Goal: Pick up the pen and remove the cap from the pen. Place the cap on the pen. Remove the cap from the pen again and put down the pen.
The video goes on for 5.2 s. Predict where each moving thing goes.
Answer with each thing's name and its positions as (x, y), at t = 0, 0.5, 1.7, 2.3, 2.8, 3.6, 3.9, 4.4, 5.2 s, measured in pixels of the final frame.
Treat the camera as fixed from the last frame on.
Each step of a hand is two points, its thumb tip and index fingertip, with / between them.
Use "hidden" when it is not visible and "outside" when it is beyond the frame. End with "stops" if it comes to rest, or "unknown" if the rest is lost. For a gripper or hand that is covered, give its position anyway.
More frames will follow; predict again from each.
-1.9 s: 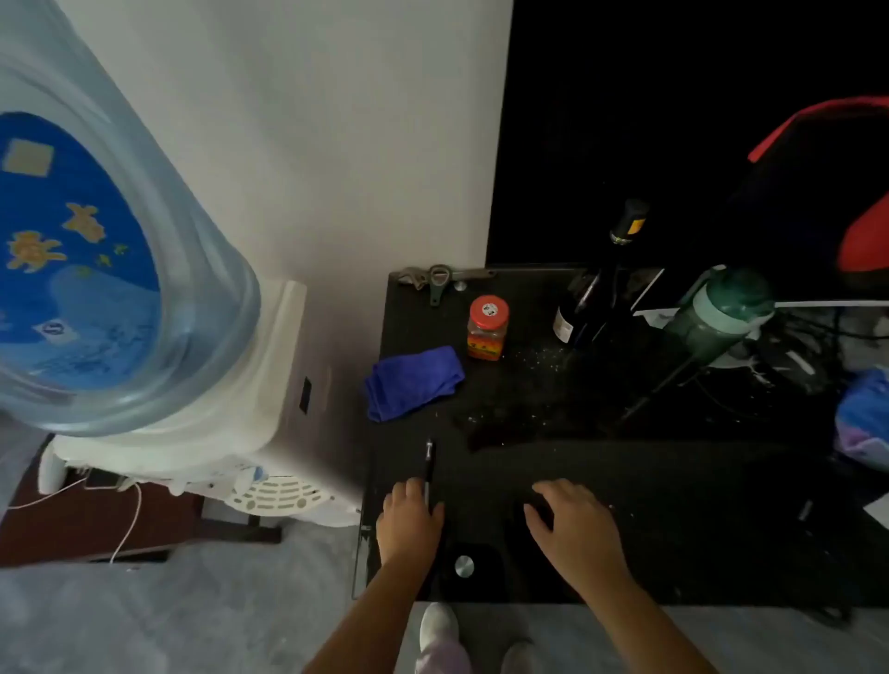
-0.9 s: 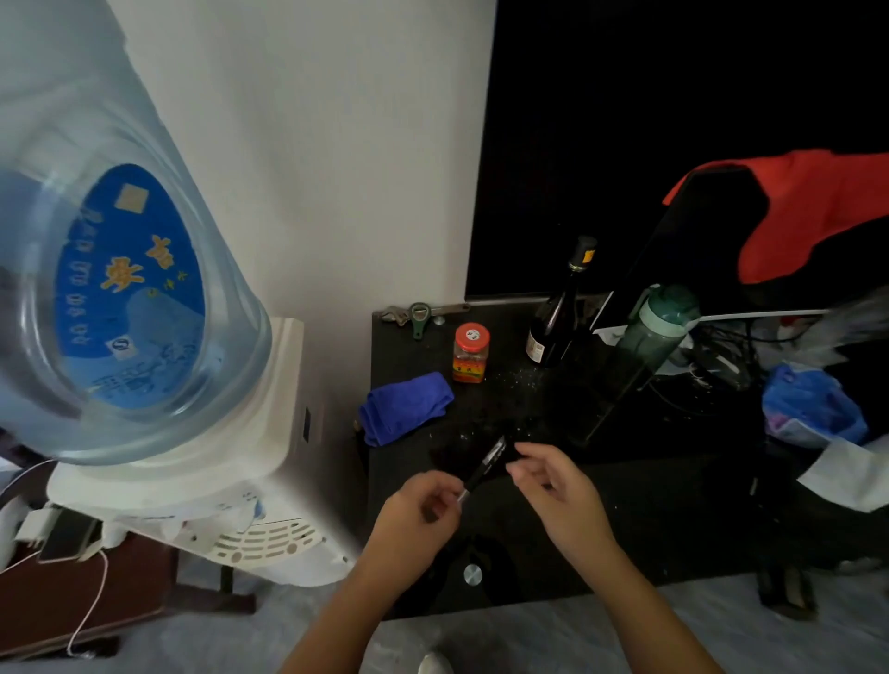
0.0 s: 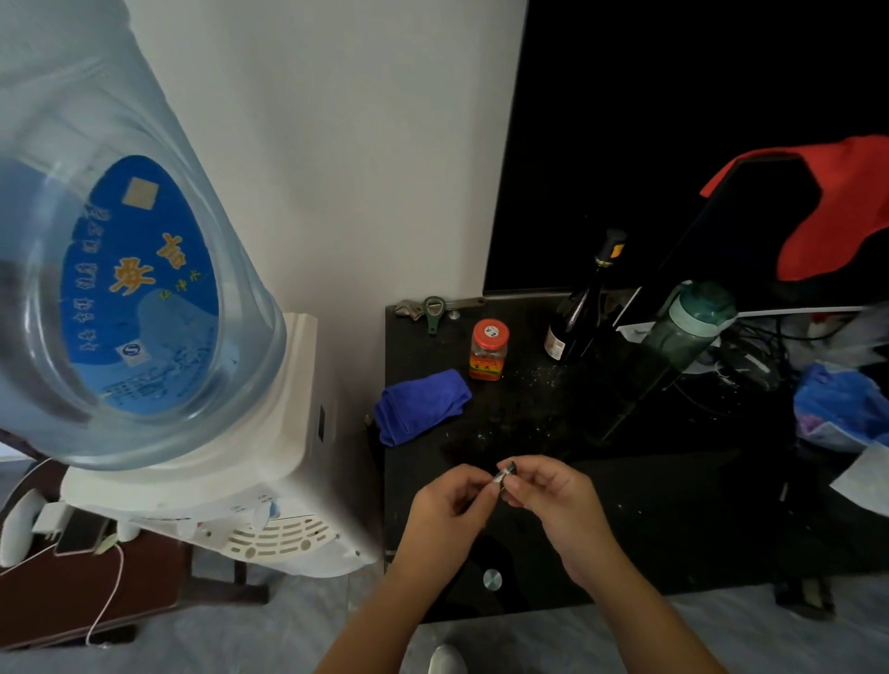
pen with black grip: (475, 497) (436, 508) (422, 514) (451, 518) (455, 508) (462, 508) (461, 508) (437, 520) (440, 538)
pen cap with clip: (506, 472) (483, 470) (484, 532) stops
small metal pen tip cone: hidden (450, 483) (440, 482) hidden hidden (494, 484) (491, 480) (505, 486) (519, 537)
left hand: (499, 487)/(509, 488) (459, 491)/(454, 492) (441, 513)/(437, 506) (470, 515)/(475, 513) (479, 503)/(483, 499) (485, 503)/(481, 501) (464, 492)/(481, 514) (445, 509)/(454, 519) (447, 524)/(455, 536)
right hand: (505, 480)/(496, 466) (491, 471)/(483, 452) (471, 492)/(463, 488) (474, 490)/(481, 509) (478, 477)/(481, 489) (492, 484)/(482, 473) (490, 483)/(480, 472) (508, 490)/(501, 483) (517, 547)/(518, 529)

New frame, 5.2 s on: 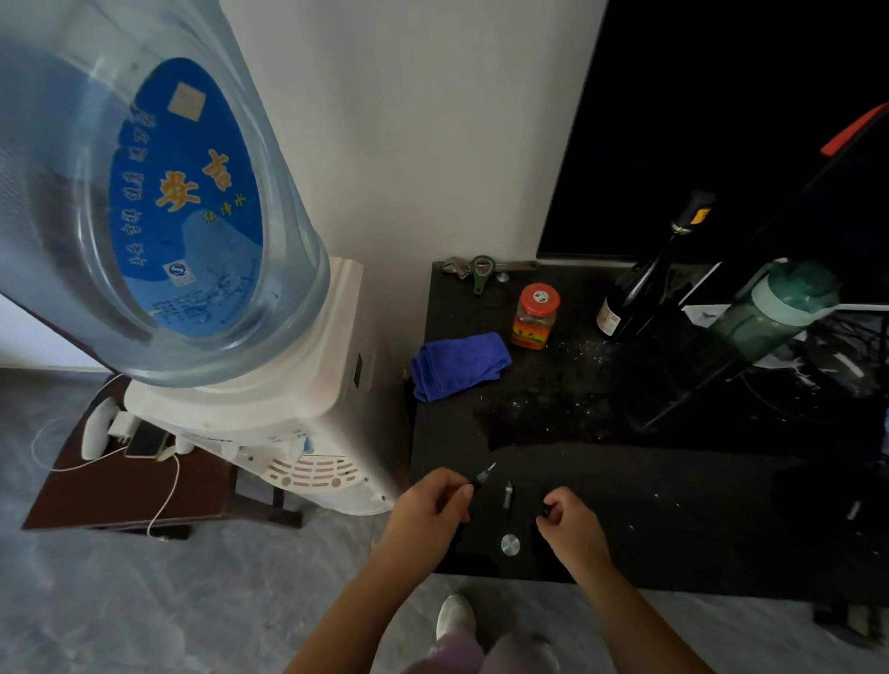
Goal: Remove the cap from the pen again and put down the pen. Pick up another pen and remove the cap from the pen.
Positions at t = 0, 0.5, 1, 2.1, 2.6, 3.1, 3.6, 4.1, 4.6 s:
pen with black grip: (461, 496) (476, 473) (454, 472) (388, 497) (451, 482) (643, 528) outside outside outside
left hand: (471, 484)/(477, 496) (489, 466)/(496, 471) (473, 472)/(479, 467) (403, 497)/(407, 485) (463, 480)/(473, 476) (656, 533)/(671, 523) outside outside outside
right hand: (540, 518)/(543, 501) (505, 459)/(495, 450) (488, 451)/(484, 446) (509, 445)/(509, 447) (558, 466)/(555, 457) (706, 618)/(719, 579) outside outside outside

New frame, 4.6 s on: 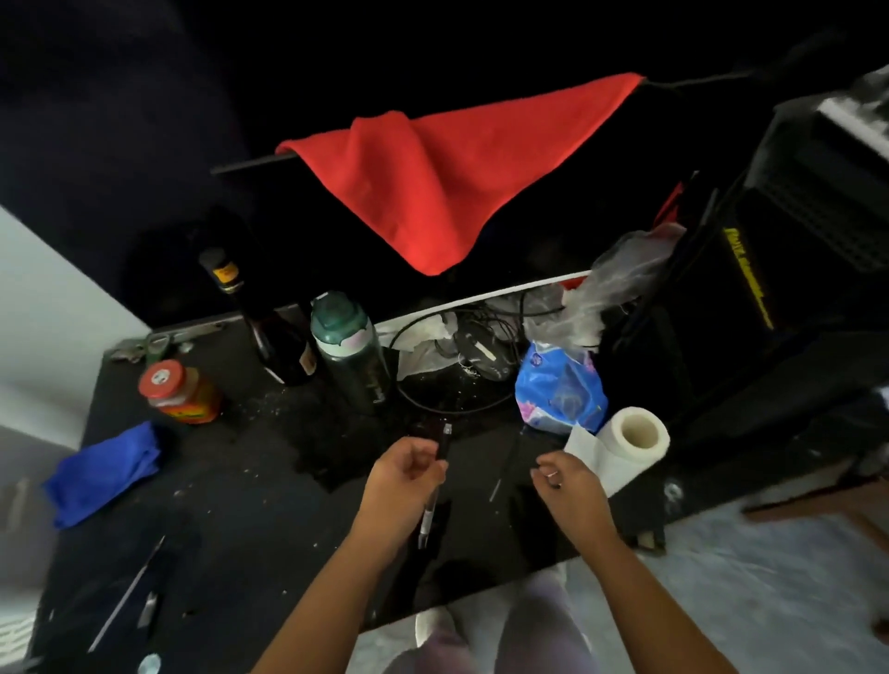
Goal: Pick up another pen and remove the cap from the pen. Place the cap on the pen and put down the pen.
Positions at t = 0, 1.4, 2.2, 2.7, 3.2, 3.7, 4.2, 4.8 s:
pen with black grip: (435, 486) (428, 473) (419, 446) (422, 442) (402, 447) (315, 537) outside outside
thin pen refill: (506, 468) (521, 433) (517, 375) (477, 389) (429, 408) hidden hidden hidden
left hand: (445, 461)/(445, 453) (445, 450)/(447, 442) (435, 439)/(448, 428) (441, 437)/(453, 425) (416, 441)/(423, 429) (316, 512)/(318, 502) (208, 667)/(198, 665) outside
right hand: (535, 471)/(538, 462) (530, 417)/(530, 422) (524, 365)/(526, 368) (474, 395)/(470, 389) (453, 428)/(453, 406) (456, 469)/(449, 441) (388, 564)/(380, 531) outside

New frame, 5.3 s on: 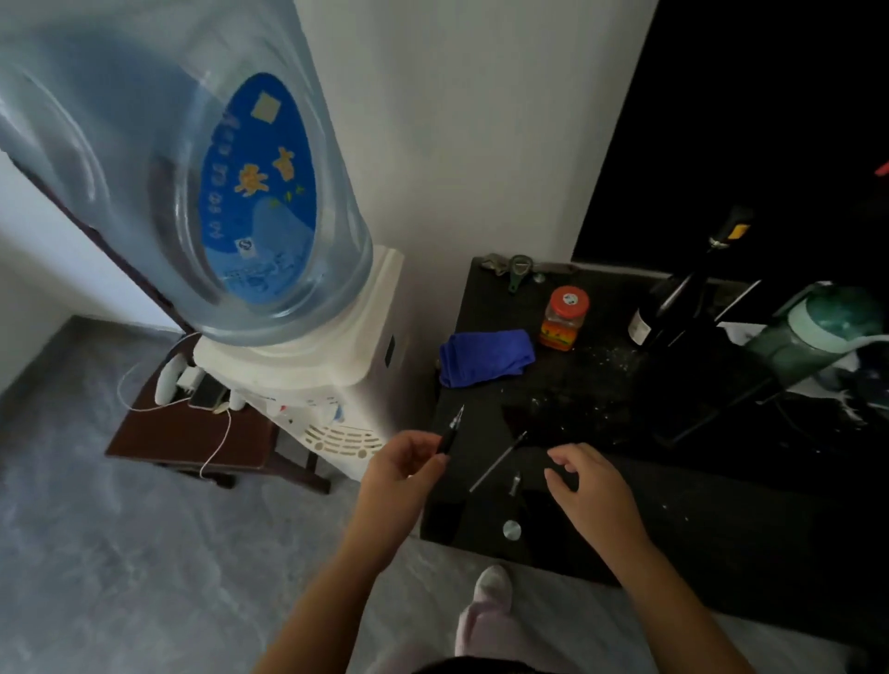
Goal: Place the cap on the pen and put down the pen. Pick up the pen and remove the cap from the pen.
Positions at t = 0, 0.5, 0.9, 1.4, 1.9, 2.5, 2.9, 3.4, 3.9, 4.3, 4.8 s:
pen with black grip: (436, 459) (473, 405) (461, 423) (449, 428) (452, 422) (452, 406) (454, 409) (451, 416) (452, 417) (452, 423) (454, 424)
small metal pen tip cone: (551, 504) (551, 504) (551, 504) (548, 501) (540, 462) (516, 425) (507, 425) (493, 433) (494, 437) (491, 443) (491, 444)
left hand: (443, 456)/(448, 444) (482, 409)/(489, 401) (468, 427)/(475, 421) (455, 434)/(461, 427) (467, 433)/(473, 427) (461, 420)/(473, 416) (468, 423)/(481, 417) (467, 429)/(477, 425) (467, 431)/(476, 424) (466, 439)/(475, 431) (469, 441)/(474, 433)
right hand: (548, 466)/(546, 446) (568, 484)/(577, 467) (533, 528)/(553, 522) (546, 502)/(556, 502) (542, 465)/(539, 461) (515, 426)/(512, 421) (509, 428)/(503, 421) (490, 426)/(492, 446) (491, 429)/(494, 439) (489, 438)/(487, 447) (496, 440)/(492, 439)

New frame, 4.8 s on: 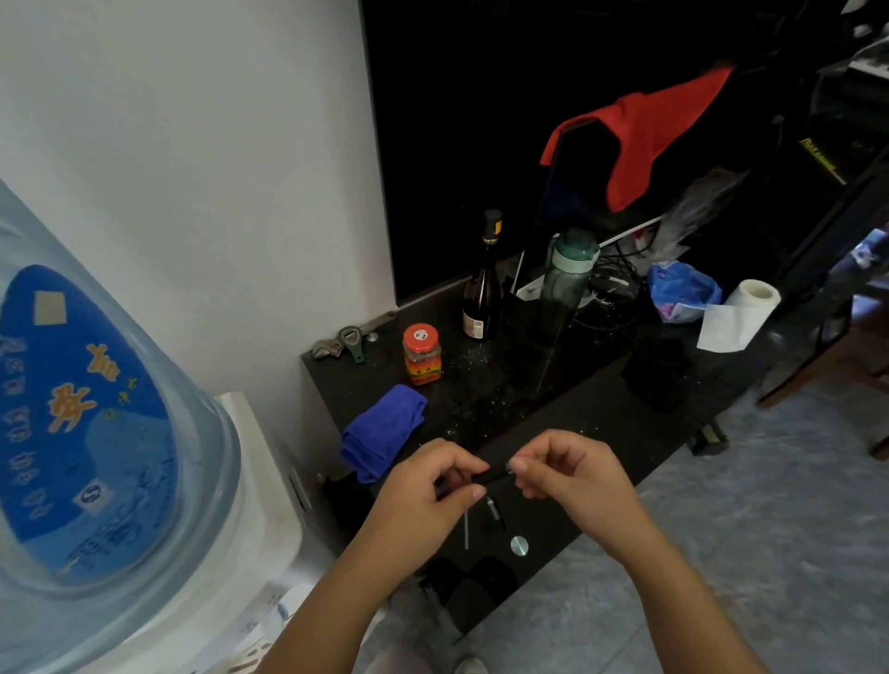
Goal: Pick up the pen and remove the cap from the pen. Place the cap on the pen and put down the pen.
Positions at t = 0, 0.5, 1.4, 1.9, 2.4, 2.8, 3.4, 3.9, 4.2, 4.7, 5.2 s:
pen with black grip: (467, 482) (466, 483) (463, 496) (460, 481) (415, 485) (408, 488) (455, 489) (459, 483) (452, 485) (448, 479) (454, 478)
pen cap with clip: (493, 510) (493, 510) (493, 510) (493, 510) (493, 510) (497, 508) (558, 450) (538, 431) (503, 449) (494, 448) (496, 448)
small metal pen tip cone: (510, 470) (509, 470) (505, 484) (507, 459) (449, 448) (440, 450) (494, 458) (501, 457) hidden hidden hidden
left hand: (485, 487)/(496, 471) (484, 483)/(497, 472) (470, 495)/(484, 505) (469, 480)/(478, 469) (426, 490)/(432, 480) (417, 491)/(425, 482) (465, 491)/(479, 486) (470, 488)/(479, 479) (459, 492)/(470, 482) (453, 486)/(464, 479) (456, 484)/(468, 481)
right hand: (509, 464)/(507, 465) (507, 473)/(508, 467) (503, 482)/(503, 481) (502, 471)/(501, 450) (495, 504)/(500, 483) (499, 512)/(497, 487) (548, 457)/(555, 441) (534, 432)/(540, 414) (500, 449)/(509, 431) (504, 449)/(502, 438) (504, 446)/(503, 437)

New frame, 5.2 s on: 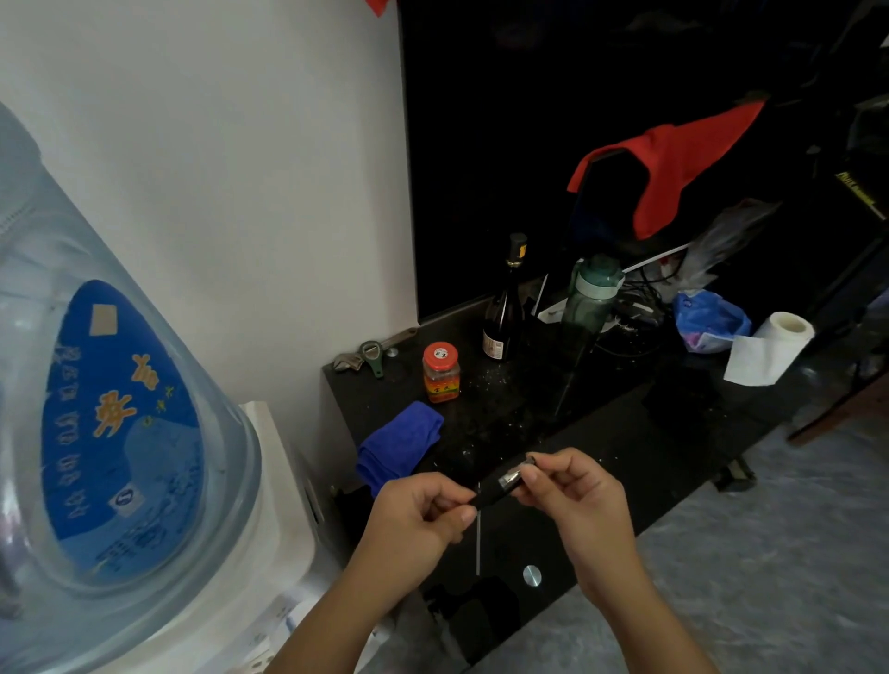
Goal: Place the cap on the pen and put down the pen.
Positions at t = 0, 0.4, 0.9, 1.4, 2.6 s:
pen with black grip: (469, 503) (472, 503) (531, 595) (704, 568) (560, 498)
pen cap with clip: (514, 475) (506, 469) (545, 555) (813, 512) (567, 435)
left hand: (471, 509)/(484, 508) (486, 515)/(494, 507) (444, 561)/(454, 556) (555, 557)/(557, 545) (493, 536)/(484, 531)
right hand: (522, 474)/(521, 464) (504, 489)/(516, 444) (559, 544)/(568, 495) (695, 514)/(691, 479) (545, 472)/(542, 468)

